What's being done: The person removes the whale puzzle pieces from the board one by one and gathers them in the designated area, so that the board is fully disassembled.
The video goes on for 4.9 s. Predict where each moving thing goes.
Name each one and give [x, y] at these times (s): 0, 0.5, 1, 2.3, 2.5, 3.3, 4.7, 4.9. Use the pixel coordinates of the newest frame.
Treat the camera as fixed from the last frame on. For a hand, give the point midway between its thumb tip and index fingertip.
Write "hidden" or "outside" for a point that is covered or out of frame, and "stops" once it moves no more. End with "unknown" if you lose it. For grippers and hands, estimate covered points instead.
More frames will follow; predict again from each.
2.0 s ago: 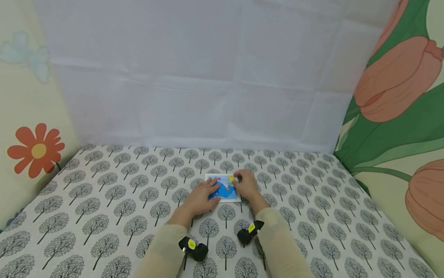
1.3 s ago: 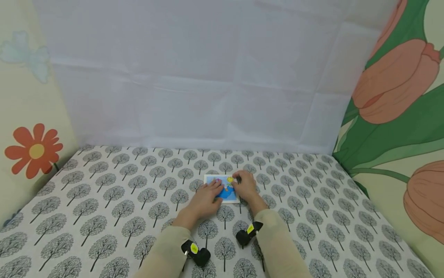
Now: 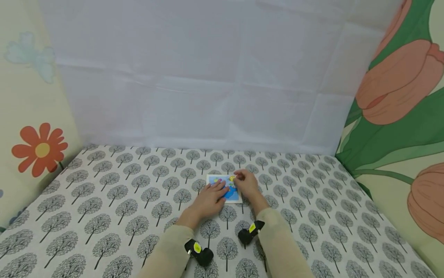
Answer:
puzzle piece with yellow sun: [232, 178] [235, 177] [244, 174] [281, 176] [285, 176] [289, 179] hidden hidden
right hand: [220, 175] [222, 173] [233, 170] [268, 172] [271, 172] [277, 173] [271, 170] [264, 169]

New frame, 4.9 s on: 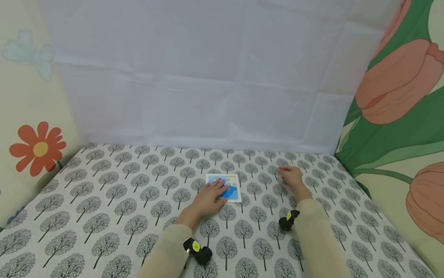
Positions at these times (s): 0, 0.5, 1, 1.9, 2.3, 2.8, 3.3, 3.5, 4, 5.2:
puzzle piece with pink spot: [223, 178] [223, 178] [223, 178] [223, 178] [223, 178] [223, 178] [223, 179] [223, 178] [223, 178] [238, 169]
right hand: [263, 168] [245, 168] [228, 169] [216, 176] [215, 177] [214, 178] [215, 177] [214, 177] [214, 176] [229, 168]

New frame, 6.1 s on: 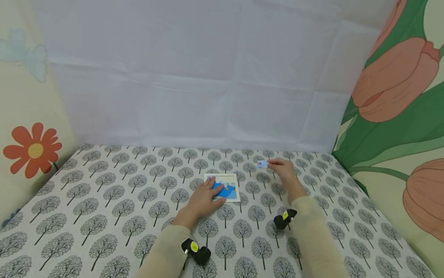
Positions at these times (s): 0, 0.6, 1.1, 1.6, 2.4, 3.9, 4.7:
puzzle piece with pink spot: [262, 164] [273, 169] [275, 174] stops
right hand: [253, 162] [264, 167] [265, 172] [265, 172] [264, 171] [212, 169] [204, 174]

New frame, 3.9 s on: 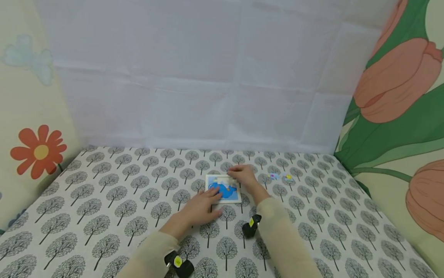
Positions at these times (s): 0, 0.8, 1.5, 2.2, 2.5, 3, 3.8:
right hand: [214, 170] [206, 175] [204, 177] [204, 176] [204, 174] stops

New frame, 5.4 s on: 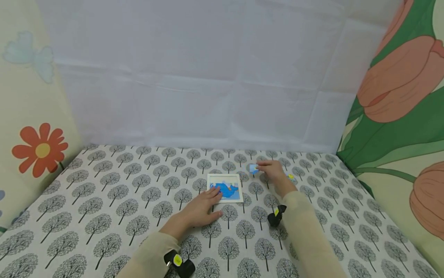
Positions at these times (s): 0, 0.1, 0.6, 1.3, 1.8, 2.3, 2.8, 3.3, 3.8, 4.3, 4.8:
right hand: [242, 164] [244, 165] [248, 167] [248, 168] [247, 169] [247, 168] [243, 166] [232, 169] [224, 176] [221, 182] [221, 184]

